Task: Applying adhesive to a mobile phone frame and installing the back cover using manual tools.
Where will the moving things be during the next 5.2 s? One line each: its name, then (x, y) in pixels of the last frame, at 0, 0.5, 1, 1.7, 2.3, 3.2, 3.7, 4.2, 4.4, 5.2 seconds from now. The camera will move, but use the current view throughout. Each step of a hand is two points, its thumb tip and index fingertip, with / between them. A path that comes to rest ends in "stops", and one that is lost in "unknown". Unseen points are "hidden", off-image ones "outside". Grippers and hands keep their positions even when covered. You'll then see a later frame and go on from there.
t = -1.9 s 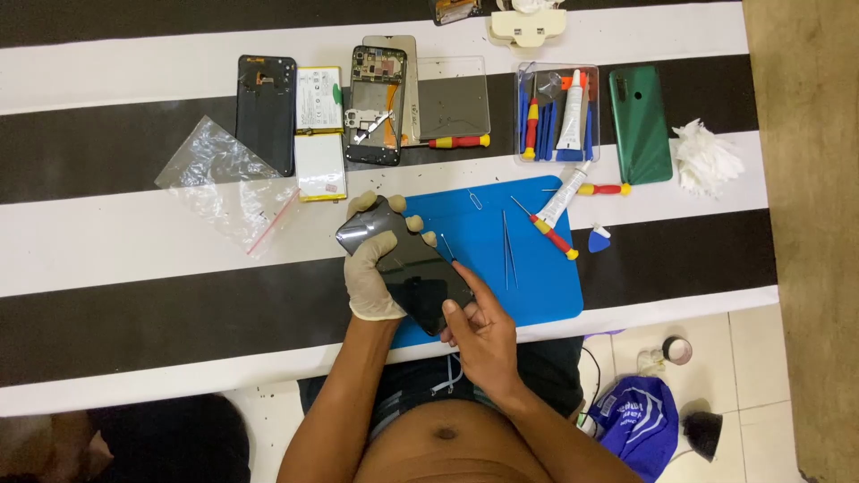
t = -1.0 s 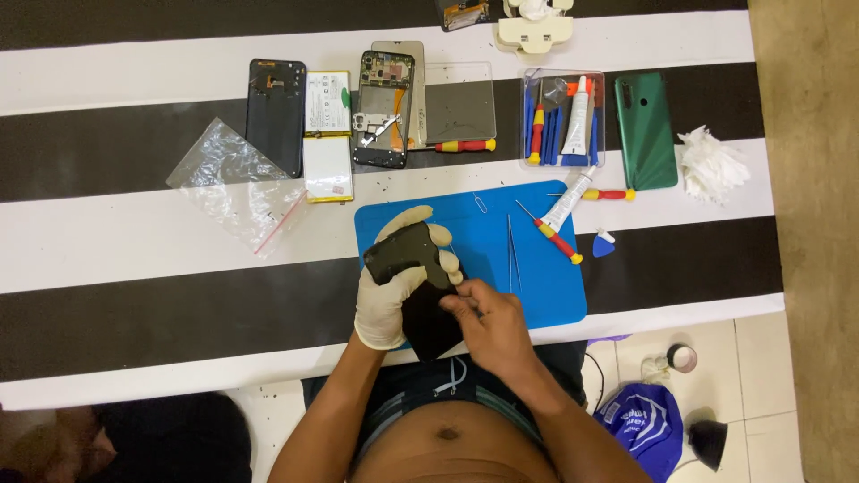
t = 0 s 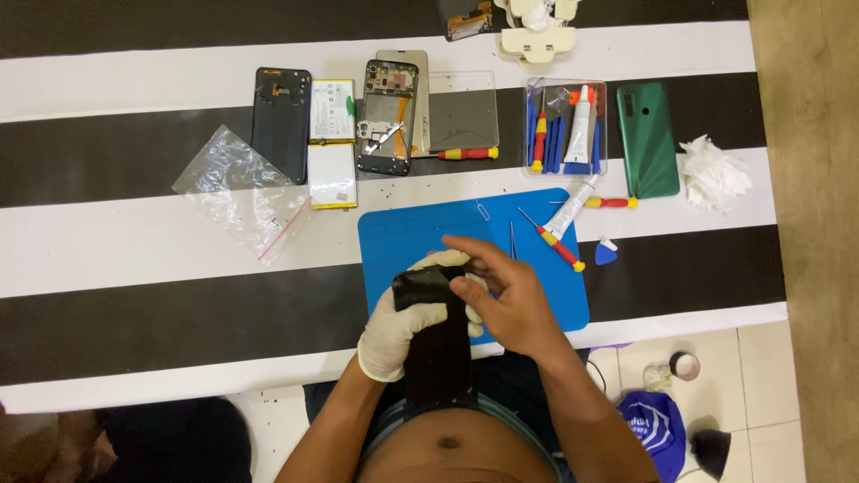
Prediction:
black smartphone with exposed battery: (435, 335) (430, 326) (430, 320) (429, 327) (429, 329) (417, 301) (422, 299) (440, 264) (420, 271) (407, 279)
left hand: (487, 304)/(481, 272) (479, 290)/(466, 262) (472, 290)/(467, 273) (447, 298)/(450, 283) (464, 298)/(468, 289) (436, 273)/(437, 226) (440, 269)/(442, 220) (399, 271)/(374, 221) (395, 283)/(406, 222) (354, 242)/(411, 212)
right hand: (452, 280)/(446, 241) (446, 255)/(433, 242) (434, 255)/(434, 272) (424, 271)/(424, 264) (426, 273)/(423, 263) (453, 284)/(459, 263) (440, 296)/(462, 318) (446, 279)/(465, 293) (424, 296)/(439, 303) (436, 310)/(448, 287)

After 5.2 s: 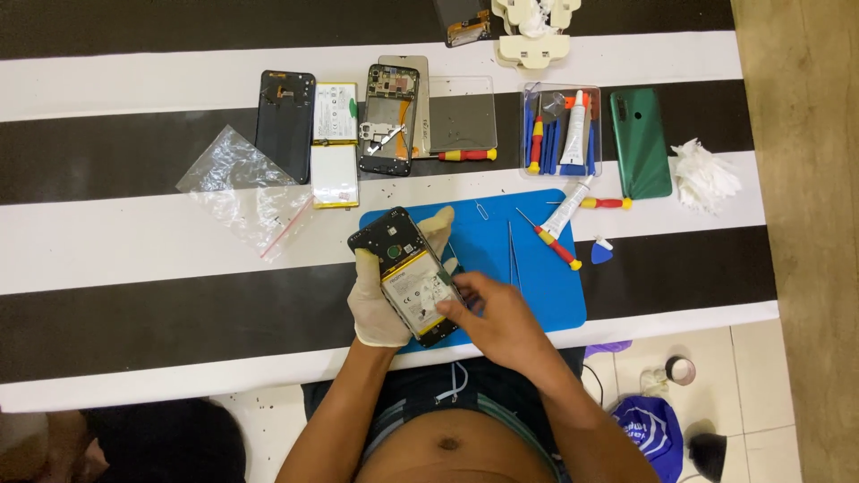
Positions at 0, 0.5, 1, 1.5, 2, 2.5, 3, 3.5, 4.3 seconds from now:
black smartphone with exposed battery: (409, 276) (421, 261) (422, 271) (432, 292) (423, 299) (418, 273) (420, 264) (418, 266) (418, 273)
white adhesive tube: (566, 211) (566, 211) (566, 211) (566, 211) (566, 211) (566, 211) (566, 205) (512, 214) (473, 213)
left hand: (358, 239)/(414, 211) (436, 252)/(426, 235) (430, 262)/(426, 253) (439, 278)/(441, 279) (375, 272)/(417, 261) (354, 253)/(418, 235) (349, 251)/(427, 232) (350, 251)/(428, 227) (362, 261)/(426, 242)
right hand: (438, 307)/(449, 285) (443, 289)/(454, 293) (442, 281)/(451, 303) (446, 271)/(449, 283) (429, 261)/(439, 288) (461, 232)/(468, 216) (550, 199)/(571, 206) (511, 225)/(515, 209) (471, 209)/(477, 192)

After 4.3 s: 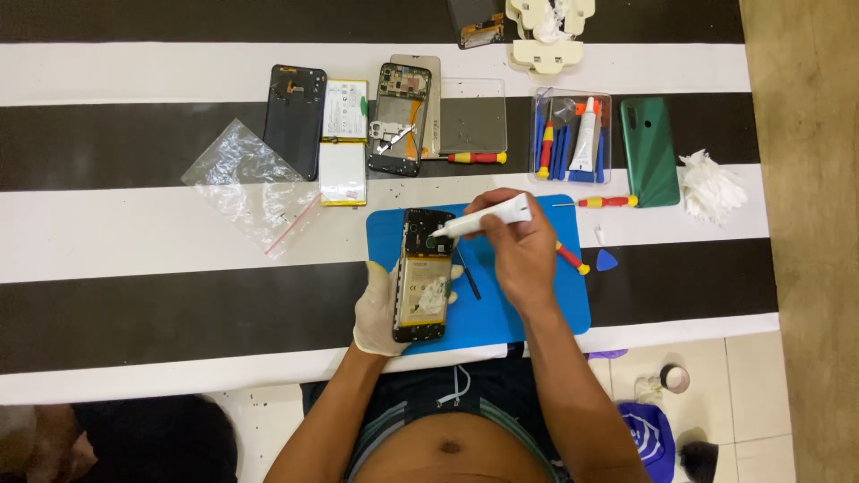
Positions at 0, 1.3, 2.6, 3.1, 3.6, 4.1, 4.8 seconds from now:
black smartphone with exposed battery: (424, 275) (433, 285) (429, 227) (411, 233) (410, 274) (427, 262) (434, 253)
green phone back cover: (650, 150) (650, 150) (650, 150) (650, 150) (650, 150) (651, 144) (691, 124)
white adhesive tube: (486, 217) (485, 199) (506, 270) (519, 293) (596, 223) (607, 228) (607, 228)
left hand: (369, 261)/(433, 244) (434, 273)/(435, 249) (360, 213)/(442, 191) (344, 213)/(399, 182) (367, 242)/(425, 227) (381, 233)/(442, 216) (384, 249)/(443, 211)
right hand: (484, 213)/(490, 196) (475, 199)/(499, 165) (485, 276)/(540, 233) (506, 295)/(561, 260) (587, 210)/(611, 190) (620, 185)/(668, 160) (663, 163)/(715, 137)

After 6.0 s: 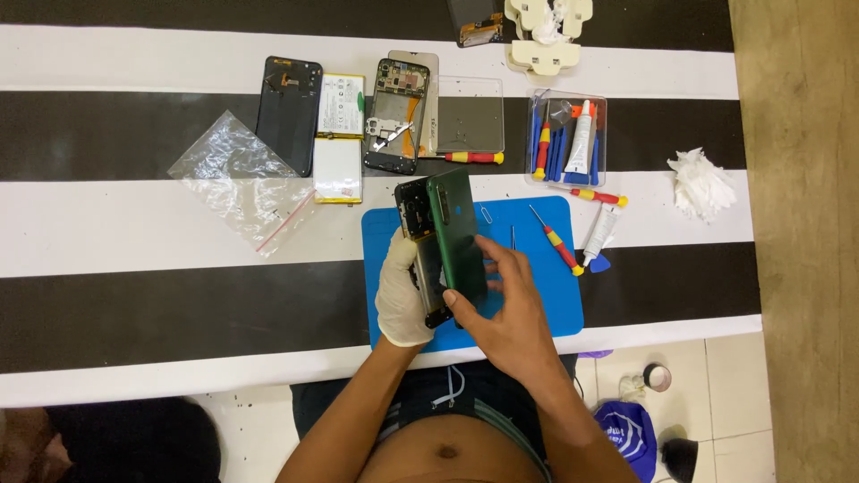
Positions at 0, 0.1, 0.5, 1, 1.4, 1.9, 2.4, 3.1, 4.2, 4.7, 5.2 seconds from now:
black smartphone with exposed battery: (423, 252) (422, 255) (434, 255) (436, 257) (437, 254) (433, 257) (440, 244) (428, 237) (443, 257) (443, 269) (429, 278)
green phone back cover: (458, 239) (456, 242) (441, 253) (437, 261) (442, 257) (458, 262) (460, 250) (443, 241) (459, 271) (465, 281) (454, 290)
left hand: (417, 231)/(420, 203) (413, 235)/(419, 207) (405, 236)/(420, 213) (408, 241)/(426, 217) (437, 241)/(429, 212) (415, 252)/(430, 211) (470, 288)/(423, 205) (467, 251)/(422, 203) (432, 263)/(415, 247) (432, 271)/(413, 255) (415, 276)/(400, 265)
right hand: (449, 298)/(481, 238) (447, 301)/(479, 242) (434, 303)/(461, 241) (432, 307)/(451, 249) (436, 314)/(459, 249) (434, 329)/(475, 255) (466, 312)/(474, 235) (479, 286)/(471, 259) (491, 291)/(490, 288) (503, 291)/(492, 276) (501, 301)/(486, 275)

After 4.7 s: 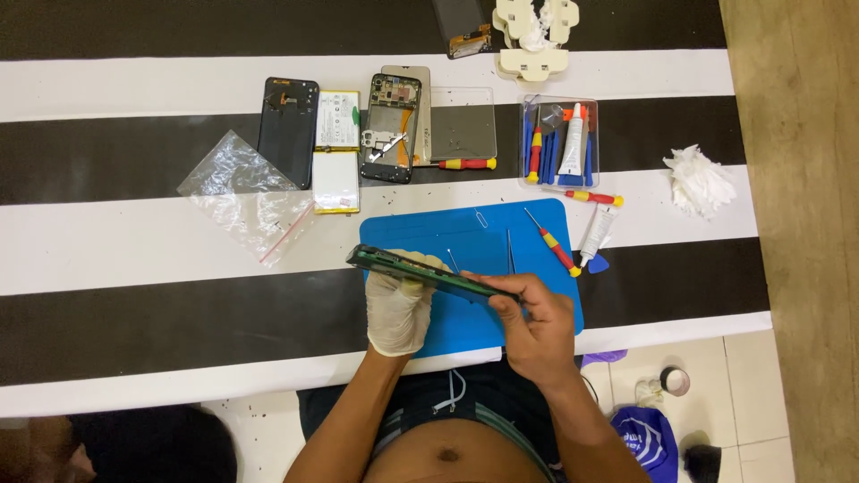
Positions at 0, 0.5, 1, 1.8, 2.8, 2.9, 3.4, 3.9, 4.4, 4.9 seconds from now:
black smartphone with exposed battery: (436, 274) (422, 282) (422, 267) (452, 275) (428, 217) (428, 218) (420, 214) (401, 208) (398, 208) (397, 222)
green phone back cover: (435, 279) (422, 288) (422, 274) (452, 278) (428, 218) (428, 220) (421, 217) (401, 211) (398, 211) (397, 224)
left hand: (427, 277)/(409, 262) (410, 281)/(396, 272) (423, 270)/(408, 264) (448, 277)/(451, 275) (429, 216)/(415, 188) (426, 216)/(411, 190) (415, 210)/(399, 185) (393, 211)/(388, 188) (389, 211)/(387, 192) (388, 219)/(383, 208)
right hand: (493, 293)/(483, 279) (491, 302)/(476, 278) (472, 288)/(471, 246) (440, 270)/(443, 267) (381, 187)/(394, 194) (385, 190)/(400, 199) (412, 204)/(418, 202) (443, 224)/(442, 215) (444, 235)/(443, 221) (438, 254)/(445, 223)

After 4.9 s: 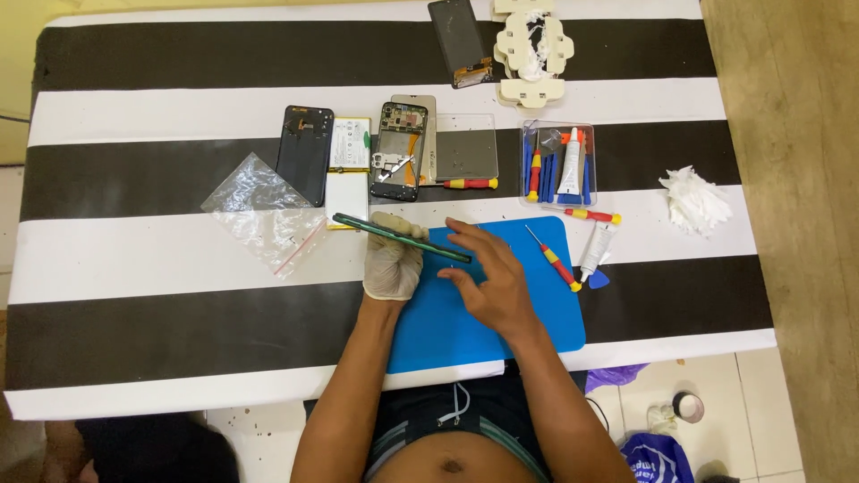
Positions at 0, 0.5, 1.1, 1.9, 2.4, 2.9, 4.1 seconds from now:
black smartphone with exposed battery: (403, 236) (410, 246) (409, 251) (419, 255) (422, 251) (417, 244) (405, 252)
green phone back cover: (403, 239) (410, 250) (409, 256) (418, 262) (422, 255) (417, 247) (405, 252)
left hand: (394, 234)/(390, 224) (413, 243)/(399, 238) (415, 246)/(397, 238) (417, 245)/(402, 235) (421, 245)/(408, 234) (422, 244)/(411, 233) (367, 214)/(408, 202)
right hand: (441, 265)/(447, 235) (429, 262)/(435, 250) (444, 262)/(438, 260) (454, 272)/(455, 266) (453, 265)/(461, 264) (472, 264)/(472, 264) (439, 298)/(447, 257)

